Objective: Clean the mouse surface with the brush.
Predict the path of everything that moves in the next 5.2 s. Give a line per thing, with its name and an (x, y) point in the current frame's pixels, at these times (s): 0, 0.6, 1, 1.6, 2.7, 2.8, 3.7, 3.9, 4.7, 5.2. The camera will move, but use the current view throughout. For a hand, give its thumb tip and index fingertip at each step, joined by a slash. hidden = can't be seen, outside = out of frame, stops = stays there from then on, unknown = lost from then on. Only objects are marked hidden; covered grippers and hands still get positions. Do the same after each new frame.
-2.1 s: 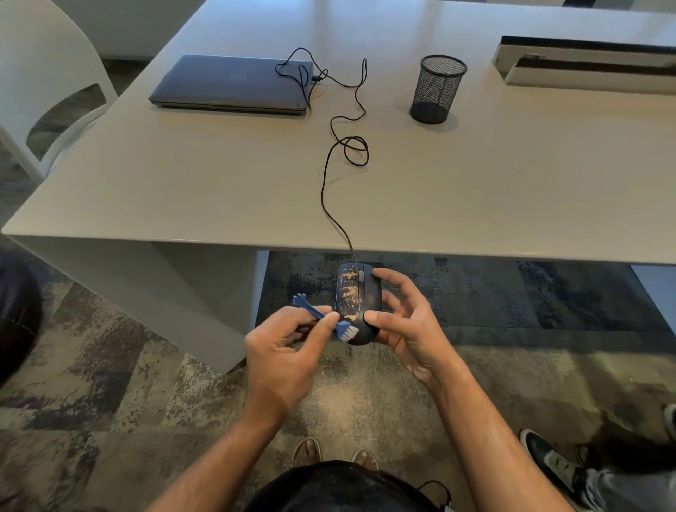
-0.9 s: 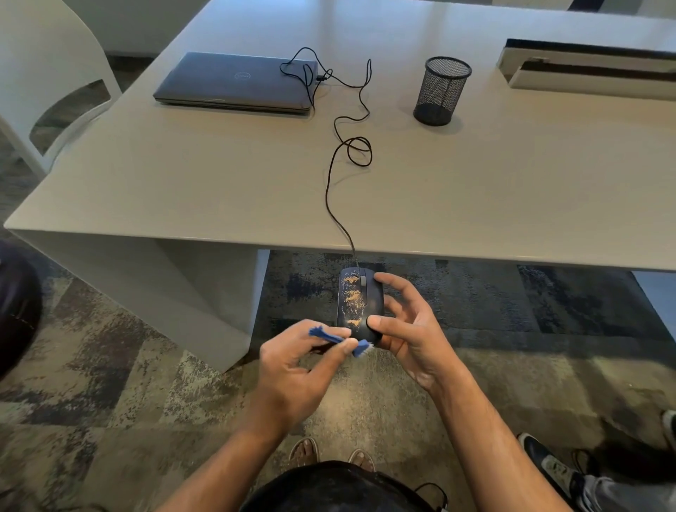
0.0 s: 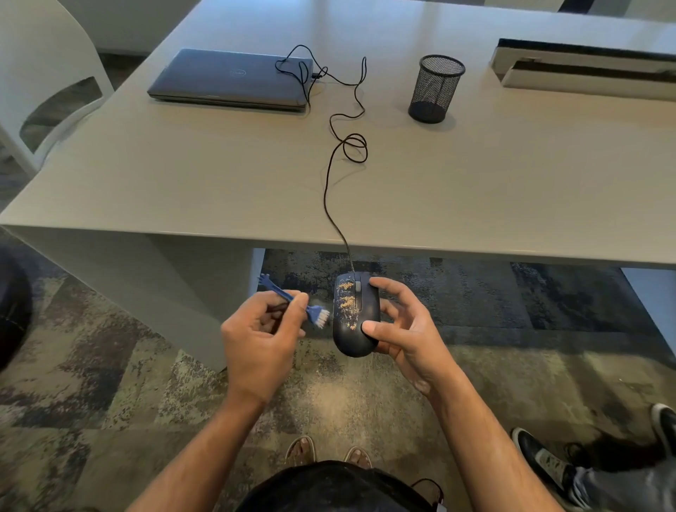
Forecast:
black wired computer mouse: (356, 314) (356, 321) (355, 323) (355, 321) (352, 323) (353, 323) (352, 326) (352, 325) (353, 330) (354, 333)
small blue cleaning brush: (294, 300) (295, 304) (324, 312) (336, 305) (324, 285) (338, 293) (309, 260) (309, 262) (334, 266) (321, 250)
left hand: (304, 297)/(305, 297) (304, 300)/(305, 300) (338, 307)/(331, 309) (346, 304)/(342, 302) (336, 283)/(332, 288) (347, 291)/(341, 295) (314, 257)/(315, 257) (317, 262)/(317, 263) (342, 266)/(343, 262) (329, 248)/(328, 246)
right hand: (362, 326)/(369, 282) (364, 337)/(369, 290) (361, 336)/(367, 291) (360, 349)/(366, 291) (355, 350)/(363, 291) (357, 351)/(363, 291) (358, 355)/(363, 294) (359, 354)/(364, 292) (359, 357)/(364, 295) (362, 362)/(366, 299)

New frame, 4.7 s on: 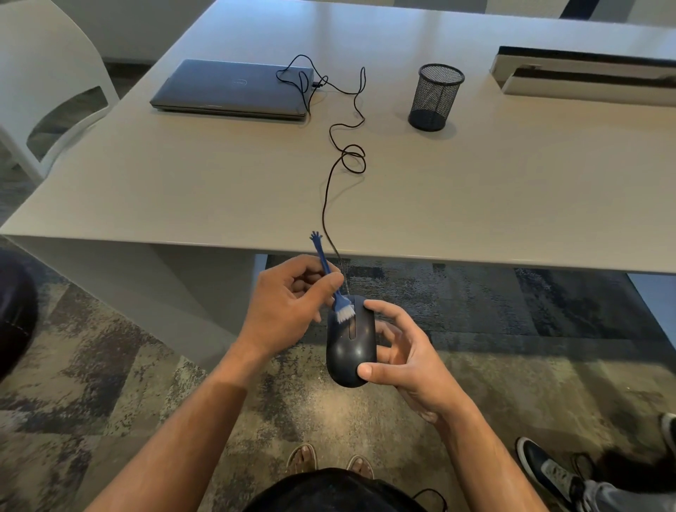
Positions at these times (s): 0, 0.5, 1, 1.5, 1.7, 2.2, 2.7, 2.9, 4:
small blue cleaning brush: (331, 277) (318, 260) (319, 272) (338, 326) (341, 309) (339, 270) (345, 291) (343, 275) (352, 264)
left hand: (339, 277)/(339, 273) (326, 259)/(325, 256) (329, 272)/(321, 273) (352, 333)/(342, 327) (351, 314)/(341, 311) (348, 270)/(337, 268) (357, 294)/(347, 291) (354, 275)/(344, 274) (365, 270)/(351, 266)

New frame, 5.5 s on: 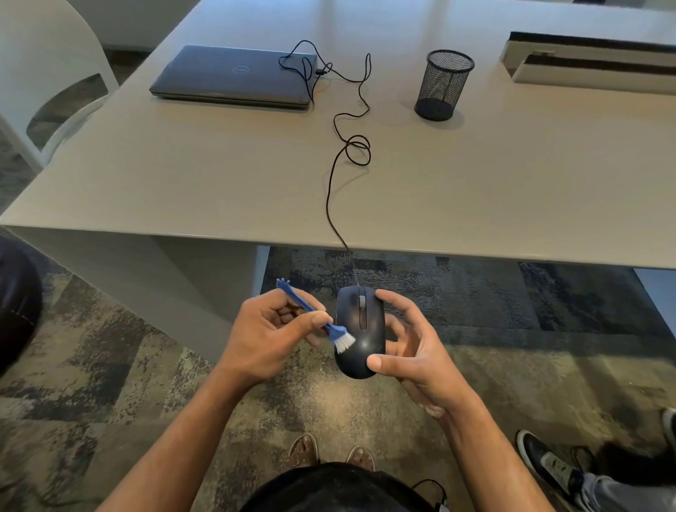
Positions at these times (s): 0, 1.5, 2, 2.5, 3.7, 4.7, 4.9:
black wired computer mouse: (360, 331) (357, 341) (354, 346) (356, 344) (356, 348) (344, 352) (345, 355)
small blue cleaning brush: (315, 314) (325, 262) (316, 241) (349, 251) (320, 258) (322, 269) (312, 263)
left hand: (323, 315)/(322, 310) (334, 260)/(335, 253) (320, 235)/(326, 241) (354, 247)/(356, 254) (326, 252)/(320, 261) (328, 266)/(321, 277) (319, 258)/(314, 269)
right hand: (366, 364)/(372, 296) (364, 375)/(372, 298) (361, 381)/(361, 313) (362, 383)/(361, 312) (359, 387)/(363, 316) (349, 392)/(354, 319) (349, 396)/(353, 322)

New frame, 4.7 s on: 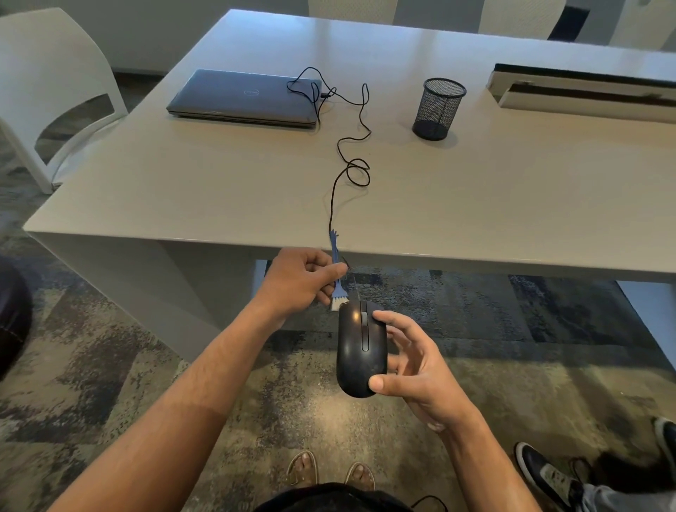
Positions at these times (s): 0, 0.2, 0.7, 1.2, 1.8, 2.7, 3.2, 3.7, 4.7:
small blue cleaning brush: (337, 271) (328, 266) (336, 281) (345, 271) (349, 271) (339, 268) (331, 273) (351, 272) (329, 269)
left hand: (342, 268)/(336, 279) (335, 261)/(330, 271) (343, 276)/(334, 287) (349, 269)/(344, 279) (354, 268)/(349, 278) (344, 264)/(340, 275) (336, 266)/(331, 276) (356, 269)/(348, 279) (335, 265)/(329, 274)

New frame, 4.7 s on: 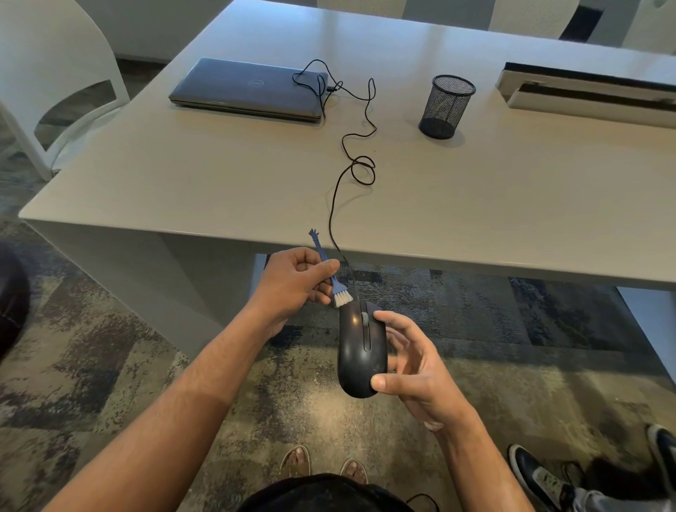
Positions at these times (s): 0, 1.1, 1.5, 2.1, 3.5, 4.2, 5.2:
black wired computer mouse: (362, 347) (370, 332) (375, 327) (379, 323) (376, 313) (377, 313) (384, 304)
small blue cleaning brush: (330, 268) (313, 281) (312, 303) (316, 296) (316, 271) (316, 271) (330, 290)
left hand: (336, 264)/(329, 273) (321, 278)/(316, 274) (320, 296)/(318, 292) (325, 295)/(324, 290) (326, 272)/(324, 267) (325, 267)/(322, 264) (341, 287)/(338, 283)
right hand: (369, 383)/(368, 316) (378, 364)/(377, 300) (383, 358)/(382, 297) (389, 354)/(386, 292) (388, 341)/(384, 283) (388, 340)/(384, 283) (396, 330)/(389, 277)

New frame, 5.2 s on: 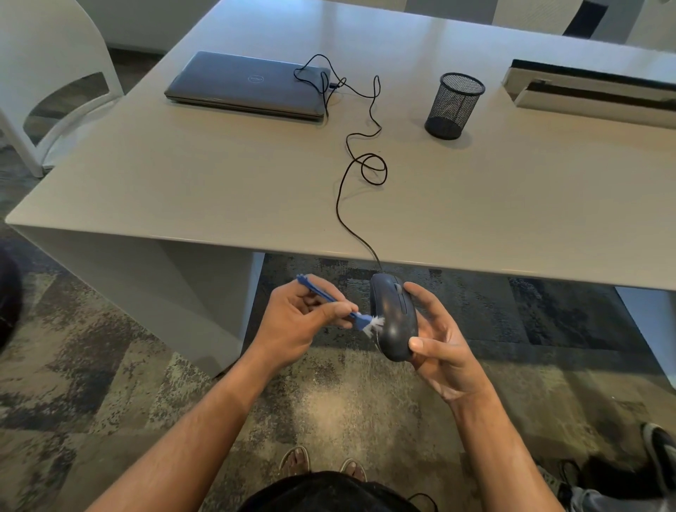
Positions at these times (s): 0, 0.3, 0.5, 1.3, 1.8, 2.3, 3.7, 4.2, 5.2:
black wired computer mouse: (393, 317) (391, 318) (386, 319) (388, 308) (389, 307) (390, 307) (385, 329) (388, 327) (378, 333)
small blue cleaning brush: (338, 305) (325, 294) (325, 277) (325, 327) (324, 331) (330, 345) (311, 308) (329, 310) (310, 292)
left hand: (350, 302)/(347, 298) (335, 288)/(333, 284) (336, 278)/(334, 271) (331, 322)/(330, 315) (333, 329)/(332, 323) (335, 345)/(335, 336) (322, 302)/(321, 296) (342, 307)/(338, 301) (320, 289)/(319, 284)
right hand: (406, 345)/(398, 288) (403, 345)/(394, 288) (400, 346)/(391, 289) (399, 335)/(393, 279) (399, 333)/(396, 279) (400, 333)/(397, 279) (399, 354)/(387, 296) (400, 351)/(391, 294) (393, 362)/(382, 299)

